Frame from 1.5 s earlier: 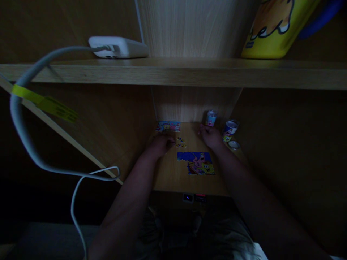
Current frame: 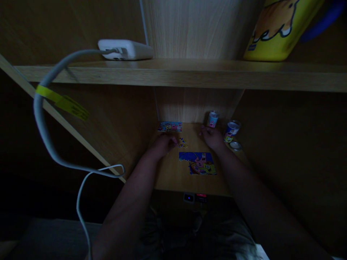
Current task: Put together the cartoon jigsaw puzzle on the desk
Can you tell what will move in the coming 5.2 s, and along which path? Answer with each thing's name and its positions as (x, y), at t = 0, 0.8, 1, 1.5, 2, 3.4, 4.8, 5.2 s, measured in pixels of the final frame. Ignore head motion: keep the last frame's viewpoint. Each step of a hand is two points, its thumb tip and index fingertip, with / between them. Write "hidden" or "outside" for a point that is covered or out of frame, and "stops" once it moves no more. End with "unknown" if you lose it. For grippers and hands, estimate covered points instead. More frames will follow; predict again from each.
small multicolored puzzle piece: hidden (179, 139) (179, 137) (179, 146) (181, 159) stops
left hand: (177, 144)/(177, 145) (180, 140)/(179, 140) (181, 140)/(182, 137) (181, 148)/(180, 148) (180, 161)/(182, 162) (183, 165)/(181, 164) (179, 162)/(180, 161) (179, 162)/(180, 162)
right hand: (202, 127)/(201, 135) (201, 127)/(200, 135) (201, 127)/(200, 135) (200, 127)/(199, 136) (198, 129)/(197, 137) (186, 148)/(190, 150) (187, 156)/(188, 153) (187, 156)/(188, 153)

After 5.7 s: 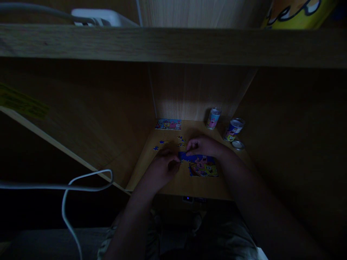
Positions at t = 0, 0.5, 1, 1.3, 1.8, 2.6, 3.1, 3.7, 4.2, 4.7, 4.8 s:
blue patterned puzzle piece: (156, 148) (156, 148) (156, 148) (157, 150) (160, 154) (164, 159) (183, 156) (184, 159) (184, 162) stops
left hand: (178, 163)/(181, 165) (149, 154)/(155, 149) (146, 162)/(154, 151) (152, 162)/(160, 152) (158, 156)/(159, 156) (163, 160)/(164, 160) (181, 159)/(182, 157) (174, 158)/(177, 157) (174, 166)/(183, 166) stops
right hand: (186, 156)/(188, 153) (188, 141)/(196, 146) (190, 137)/(198, 144) (190, 138)/(197, 144) (190, 138)/(196, 145) (190, 138)/(195, 144) (185, 150)/(188, 154) (185, 161)/(186, 160) (185, 163)/(190, 164) stops

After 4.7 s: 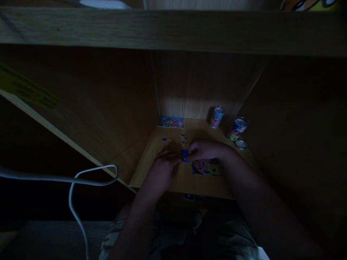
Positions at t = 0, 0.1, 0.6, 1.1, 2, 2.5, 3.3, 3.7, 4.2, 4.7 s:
right hand: (187, 161)/(191, 162) (187, 161)/(192, 162) (187, 155)/(192, 157) (188, 167)/(187, 161) (187, 157)/(186, 156) (187, 159)/(185, 155) (187, 162)/(185, 160) (186, 161)/(184, 159) (187, 154)/(188, 153) (188, 157)/(186, 154)

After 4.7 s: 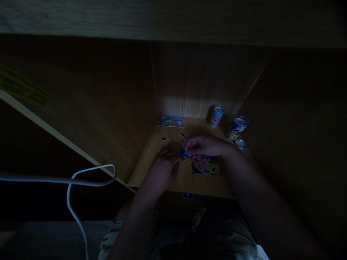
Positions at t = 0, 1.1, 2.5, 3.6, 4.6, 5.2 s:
blue patterned puzzle piece: (186, 153) (185, 159) (186, 158) (184, 159) (186, 160) (187, 161)
right hand: (187, 156)/(186, 153) (186, 160)/(186, 159) (184, 155)/(186, 155) (186, 164)/(186, 159) (187, 166)/(187, 161) (187, 149)/(191, 151)

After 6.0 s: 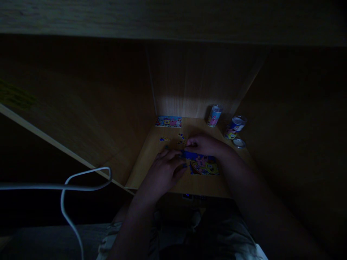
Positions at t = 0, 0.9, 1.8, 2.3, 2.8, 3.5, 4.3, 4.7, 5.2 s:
blue patterned puzzle piece: (184, 165) (184, 167) (183, 162) (181, 158) (181, 159) (181, 159) hidden hidden hidden
left hand: (184, 169)/(185, 166) (183, 171)/(183, 167) (179, 164)/(181, 164) (178, 159)/(181, 157) (178, 159)/(180, 157) (180, 163)/(182, 159) (186, 164)/(189, 160) (187, 165)/(191, 166) (182, 162)/(188, 160)
right hand: (185, 150)/(189, 152) (186, 150)/(188, 151) (183, 149)/(187, 152) (184, 158)/(183, 158) (183, 161)/(184, 160) (183, 153)/(185, 155) (183, 148)/(187, 149) (187, 154)/(189, 152) (186, 149)/(190, 150)

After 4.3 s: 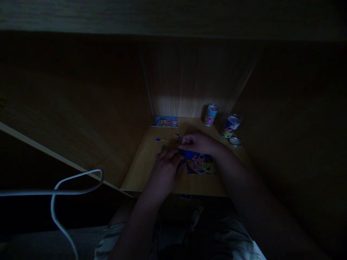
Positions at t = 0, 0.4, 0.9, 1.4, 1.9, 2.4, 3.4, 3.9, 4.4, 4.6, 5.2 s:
left hand: (183, 164)/(185, 160) (184, 165)/(188, 166) (178, 162)/(184, 160) (151, 161)/(159, 152) (145, 160)/(150, 149) (164, 155)/(163, 141) (152, 160)/(163, 144) (154, 153)/(155, 152) (159, 155)/(161, 153) (163, 155)/(164, 152) (161, 155)/(160, 154)
right hand: (179, 148)/(184, 149) (183, 154)/(185, 152) (183, 149)/(187, 149) (197, 124)/(200, 132) (198, 125)/(200, 132) (193, 128)/(199, 136) (186, 136)/(191, 141) stops

